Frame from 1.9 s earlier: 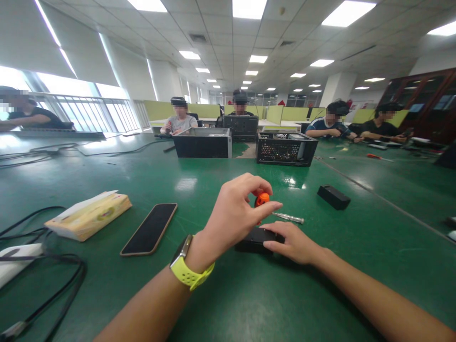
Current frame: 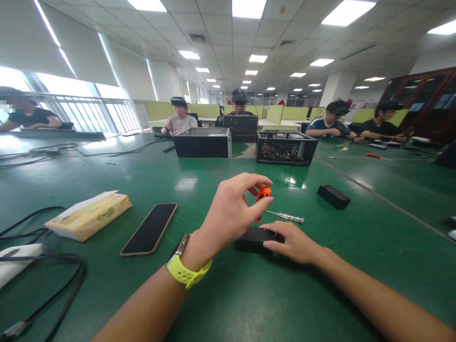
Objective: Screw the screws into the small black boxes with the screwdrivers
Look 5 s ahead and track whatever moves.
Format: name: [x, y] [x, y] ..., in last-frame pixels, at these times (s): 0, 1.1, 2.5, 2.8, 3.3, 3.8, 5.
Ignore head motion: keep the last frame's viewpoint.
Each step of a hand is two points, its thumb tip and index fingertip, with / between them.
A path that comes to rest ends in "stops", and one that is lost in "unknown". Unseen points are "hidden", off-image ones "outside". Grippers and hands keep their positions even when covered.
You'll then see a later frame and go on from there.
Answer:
orange and black screwdriver: [263, 201] [256, 196] [231, 232] stops
left hand: [270, 198]/[274, 187] [262, 195]/[267, 191] [250, 245]/[248, 229] [248, 243]/[247, 229] stops
right hand: [265, 245]/[258, 232] [265, 245]/[258, 232] [267, 246]/[259, 231] [267, 247]/[259, 231] [266, 247]/[259, 229] [292, 219]/[294, 212] [304, 201]/[302, 196]

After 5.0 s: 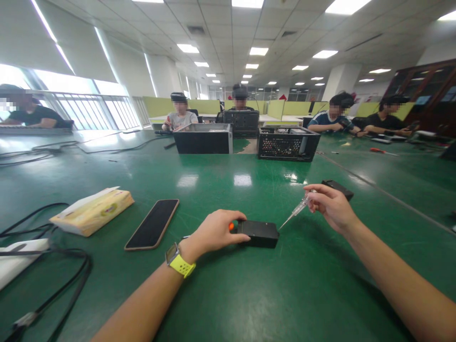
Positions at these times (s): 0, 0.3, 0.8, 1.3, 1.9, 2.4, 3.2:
clear tester screwdriver: [298, 209] [297, 209] [299, 210] [299, 226] [293, 239] [295, 217] [291, 210]
right hand: [308, 195]/[305, 190] [306, 196]/[303, 190] [312, 201]/[308, 194] [310, 223]/[303, 225] [303, 246]/[300, 249] [299, 226]/[296, 229] [282, 218]/[277, 206]

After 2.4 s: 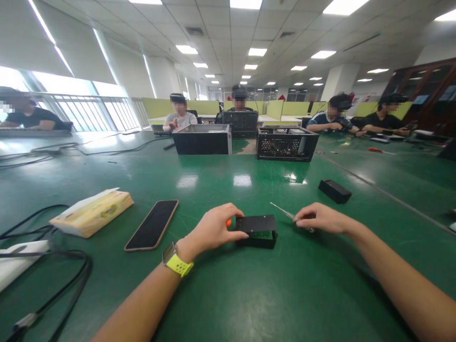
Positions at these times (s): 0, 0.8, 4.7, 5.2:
orange and black screwdriver: [229, 223] [230, 225] hidden [227, 194]
small black box: [334, 191] [334, 191] [261, 228] hidden
left hand: [248, 237]/[244, 220] [248, 246]/[245, 222] unknown
right hand: [297, 226]/[294, 228] [280, 218]/[276, 205] [270, 240]/[264, 222] [278, 220]/[272, 207]

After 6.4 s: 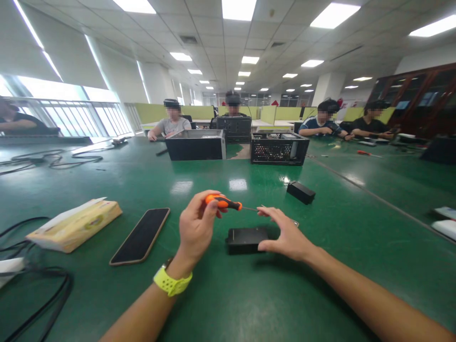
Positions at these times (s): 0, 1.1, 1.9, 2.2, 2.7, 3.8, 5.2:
orange and black screwdriver: [227, 203] [229, 212] [229, 212] [237, 205] [252, 196] stops
left hand: [218, 202]/[223, 198] [223, 206]/[223, 200] [225, 212]/[218, 196] [240, 205]/[233, 188] [254, 187]/[253, 176] [257, 190]/[255, 182] [255, 196]/[258, 181]
right hand: [256, 247]/[257, 211] [257, 251]/[253, 235] stops

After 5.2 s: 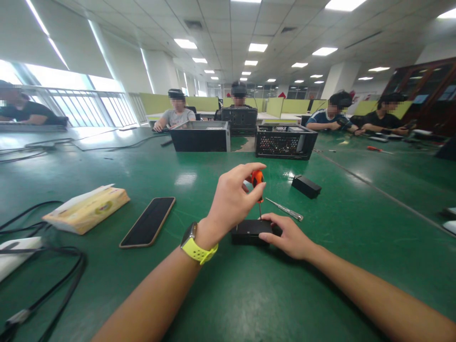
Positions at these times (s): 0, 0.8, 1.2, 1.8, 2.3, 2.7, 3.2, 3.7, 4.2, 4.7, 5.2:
orange and black screwdriver: [259, 188] [243, 188] [245, 193] [245, 196] [243, 198] [243, 197] [247, 196] [249, 194] [254, 195] stops
left hand: [263, 185]/[267, 170] [247, 183]/[249, 169] [247, 189]/[250, 177] [254, 191]/[248, 180] [250, 184]/[252, 180] [256, 185]/[256, 185] [255, 184]/[257, 177] [256, 185]/[260, 182] [266, 182]/[263, 177] [264, 183]/[262, 175] [264, 185]/[264, 176]

